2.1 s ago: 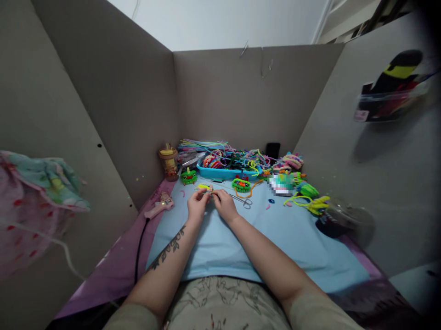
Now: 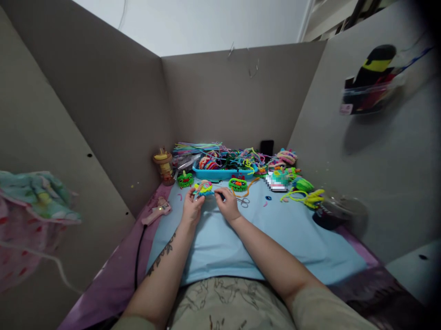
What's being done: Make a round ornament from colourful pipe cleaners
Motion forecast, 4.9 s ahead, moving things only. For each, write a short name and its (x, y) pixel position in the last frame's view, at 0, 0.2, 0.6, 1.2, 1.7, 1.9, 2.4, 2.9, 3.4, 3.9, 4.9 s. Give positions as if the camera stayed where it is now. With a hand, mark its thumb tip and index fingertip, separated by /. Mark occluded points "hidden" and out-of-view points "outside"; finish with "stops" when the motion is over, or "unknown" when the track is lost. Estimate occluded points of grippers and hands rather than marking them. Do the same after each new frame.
left hand: (206, 197)/(196, 190) (205, 197)/(195, 189) (204, 196)/(195, 189) (201, 195)/(197, 188) (201, 197)/(200, 186) (203, 197)/(202, 186) (205, 194)/(198, 184) (201, 195)/(197, 187) (207, 195)/(206, 187) (202, 193)/(202, 190) (193, 190)/(201, 187)
right hand: (218, 194)/(214, 193) (217, 194)/(214, 193) (217, 193)/(214, 193) (217, 192)/(216, 189) (220, 189)/(220, 189) (221, 189)/(222, 189) (217, 189)/(219, 189) (215, 192)/(218, 191) (213, 197)/(216, 195) (213, 197)/(214, 195) (222, 192)/(222, 189)

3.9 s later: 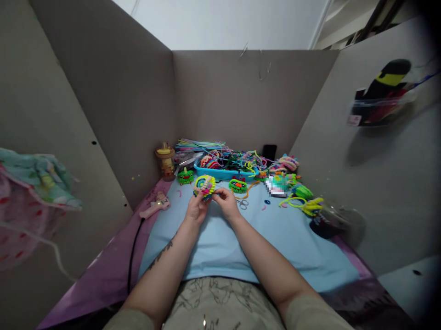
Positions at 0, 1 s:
left hand: (203, 191)/(203, 188) (193, 187)/(202, 185)
right hand: (212, 196)/(214, 194) (223, 192)/(223, 189)

